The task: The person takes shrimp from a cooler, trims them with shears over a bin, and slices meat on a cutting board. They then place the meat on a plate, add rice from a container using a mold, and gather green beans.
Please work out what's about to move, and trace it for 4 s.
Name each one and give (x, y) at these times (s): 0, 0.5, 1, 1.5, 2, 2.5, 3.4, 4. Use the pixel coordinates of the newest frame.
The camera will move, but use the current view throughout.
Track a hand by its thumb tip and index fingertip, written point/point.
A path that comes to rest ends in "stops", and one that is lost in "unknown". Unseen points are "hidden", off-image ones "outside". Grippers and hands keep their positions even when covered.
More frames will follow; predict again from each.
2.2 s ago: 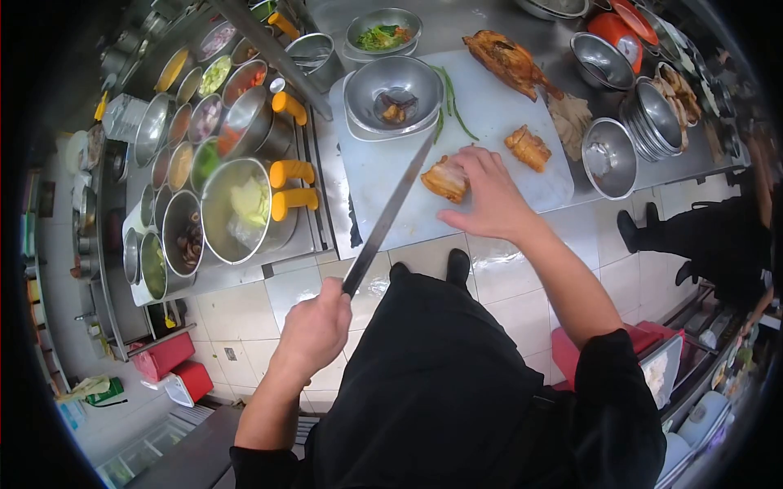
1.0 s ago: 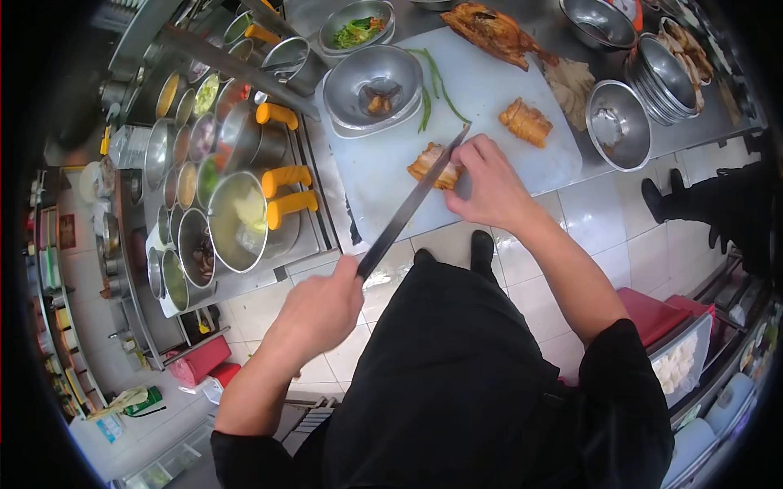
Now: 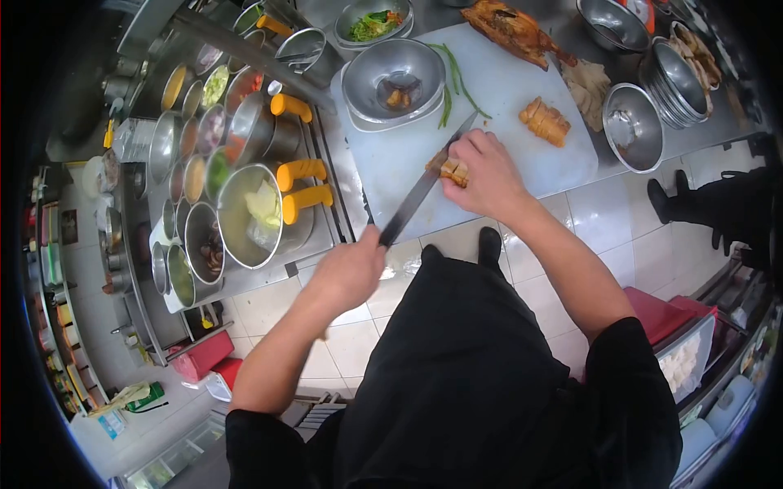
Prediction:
long knife with yellow handle: (409, 207) (418, 194) (306, 323) (301, 270) (320, 225) stops
piece of roast pork: (449, 169) (446, 169) (446, 174) (462, 170) (462, 170) (462, 170) (462, 170) (473, 169)
left hand: (378, 251)/(367, 244) (383, 244)/(372, 236) (292, 365)/(292, 370) (289, 275)/(294, 256) (299, 281)/(294, 259) (409, 270)/(400, 245) (412, 232)/(403, 216) (458, 193)/(454, 168)
right hand: (452, 178)/(457, 156) (452, 180)/(455, 156) (436, 181)/(442, 152) (515, 156)/(513, 140) (548, 163)/(549, 152) (589, 176)/(594, 167) (557, 184)/(558, 167) (481, 191)/(480, 145)

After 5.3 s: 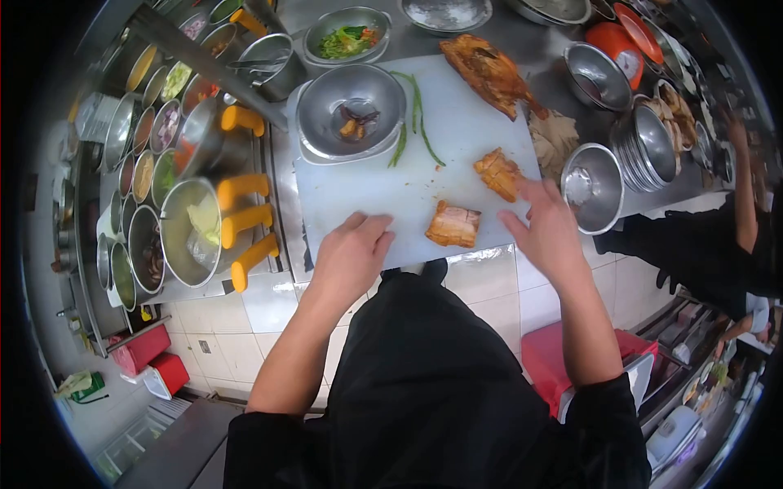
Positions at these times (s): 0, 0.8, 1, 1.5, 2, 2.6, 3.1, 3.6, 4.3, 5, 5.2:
piece of roast pork: (453, 225) (462, 232) (461, 237) (454, 231) (438, 219) (591, 417) outside stops
piece of roast pork: (499, 174) (465, 218) (462, 223) (458, 218) (448, 209) (595, 415) outside stops
metal ring rice mold: hidden hidden hidden hidden outside outside outside outside outside outside (592, 487)
left hand: (390, 233)/(390, 219) (458, 218)/(447, 199) (441, 227)/(427, 209) (446, 223)/(433, 208) (442, 202)/(437, 192) (598, 419)/(598, 409) outside outside/(573, 485) outside/(574, 480) outside/(575, 485) (601, 487)/(597, 481)
right hand: (504, 221)/(520, 187) (475, 244)/(479, 202) (469, 246)/(484, 203) (467, 236)/(482, 218) (461, 230)/(472, 221) (589, 426)/(589, 420) outside outside outside outside outside

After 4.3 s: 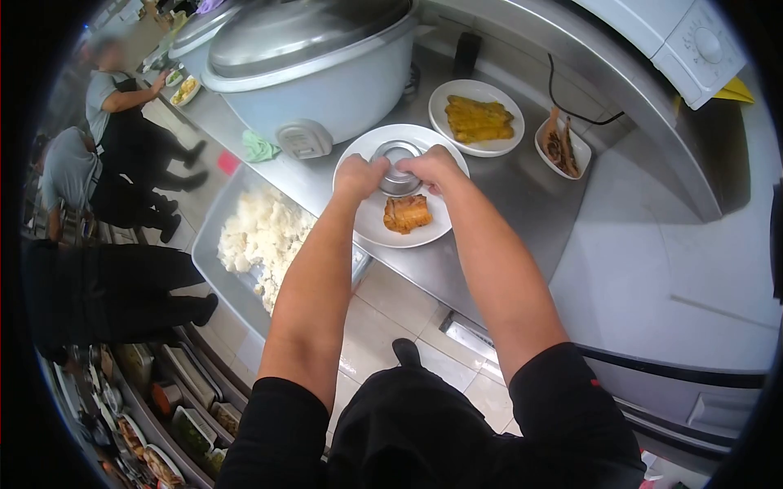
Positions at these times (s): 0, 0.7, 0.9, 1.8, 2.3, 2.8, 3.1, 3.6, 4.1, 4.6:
metal ring rice mold: (398, 169) (396, 154) (322, 171) (288, 275) (293, 268) stops
round metal mold press insert: (398, 161) (385, 161) (380, 162) (241, 263) (271, 280) hidden hidden hidden hidden hidden
left hand: (383, 160)/(367, 172) (377, 152)/(367, 170) (291, 185)/(301, 191) (277, 285)/(282, 299) (236, 376)/(239, 377) outside outside stops
right hand: (398, 167)/(418, 169) (427, 115)/(428, 125) (394, 175)/(404, 135) (286, 266)/(267, 220) (297, 280)/(289, 250) (237, 339)/(226, 322) outside outside outside outside

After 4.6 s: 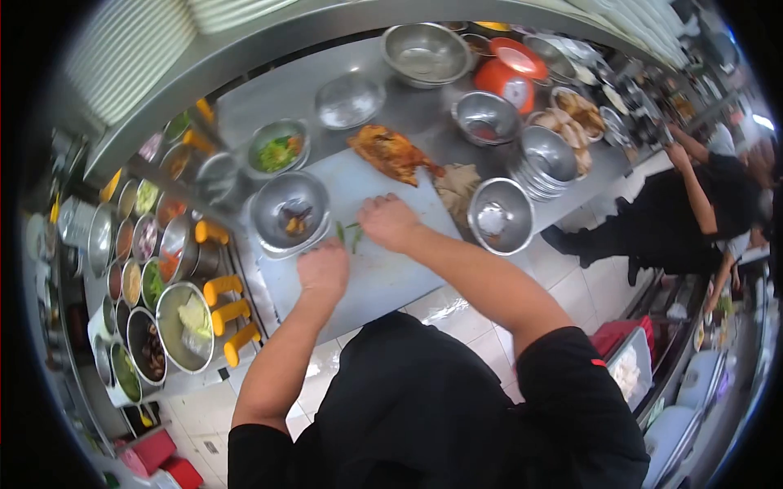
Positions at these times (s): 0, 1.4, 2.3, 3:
green beans: (350, 233) (639, 467) hidden hidden
empty steel bowl: (500, 216) (500, 216) (500, 216) (364, 100)
left hand: (334, 256)/(331, 252) (593, 414)/(602, 402) (397, 321)/(382, 310) (344, 118)/(334, 120)
right hand: (374, 226)/(373, 220) (634, 469)/(631, 470) (559, 327)/(562, 308) (463, 199)/(468, 174)

